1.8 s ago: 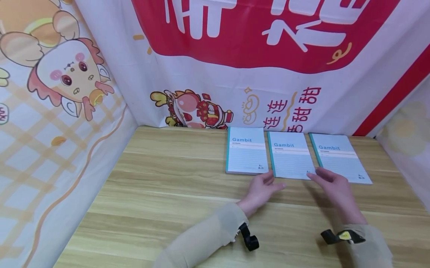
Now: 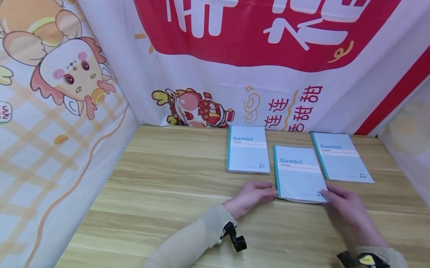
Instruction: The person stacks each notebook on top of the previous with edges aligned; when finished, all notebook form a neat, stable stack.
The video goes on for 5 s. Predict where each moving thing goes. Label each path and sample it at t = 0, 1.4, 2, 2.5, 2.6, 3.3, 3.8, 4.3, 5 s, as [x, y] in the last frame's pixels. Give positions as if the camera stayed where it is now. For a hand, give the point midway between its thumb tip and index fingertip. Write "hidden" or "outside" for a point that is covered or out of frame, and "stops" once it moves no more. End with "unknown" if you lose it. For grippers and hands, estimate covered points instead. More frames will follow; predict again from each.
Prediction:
light blue Gambit notebook: [300, 173] [301, 169] [293, 163] [281, 161] [279, 160] [262, 151] [255, 145] [250, 143] [248, 147]
left hand: [271, 189] [278, 179] [270, 175] [258, 174] [256, 173] [240, 165] [232, 158] [229, 155] [227, 158]
right hand: [319, 185] [322, 182] [313, 178] [299, 176] [296, 176] [279, 166] [270, 159] [266, 156] [263, 157]

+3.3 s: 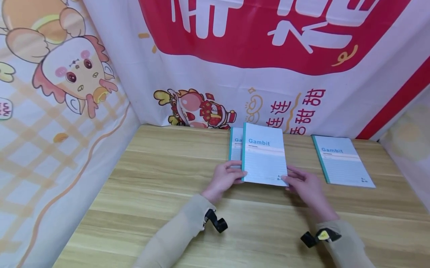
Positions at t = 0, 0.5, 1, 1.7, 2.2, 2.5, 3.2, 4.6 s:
light blue Gambit notebook: [264, 153] [257, 147] [252, 144] [250, 148] stops
left hand: [242, 167] [234, 159] [230, 157] [228, 159] [228, 160] [228, 160] [228, 159] [256, 166]
right hand: [280, 168] [272, 161] [268, 158] [265, 159] [265, 160] [264, 161] [265, 160] [298, 166]

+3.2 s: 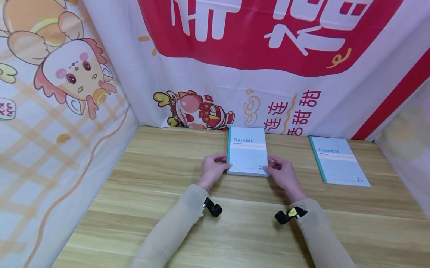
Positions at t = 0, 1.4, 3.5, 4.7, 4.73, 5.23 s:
light blue Gambit notebook: [338, 161] [338, 161] [337, 160] [326, 171] stops
left hand: [226, 159] [254, 166] [328, 181] [309, 182] [308, 181] [304, 179]
right hand: [263, 160] [295, 165] [359, 174] [347, 183] stops

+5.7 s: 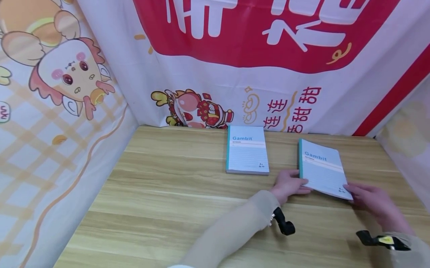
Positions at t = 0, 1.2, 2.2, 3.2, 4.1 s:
light blue Gambit notebook: [322, 168] [316, 164] [275, 159] [254, 150] [248, 147]
left hand: [301, 176] [288, 175] [249, 175] [229, 165] [225, 159]

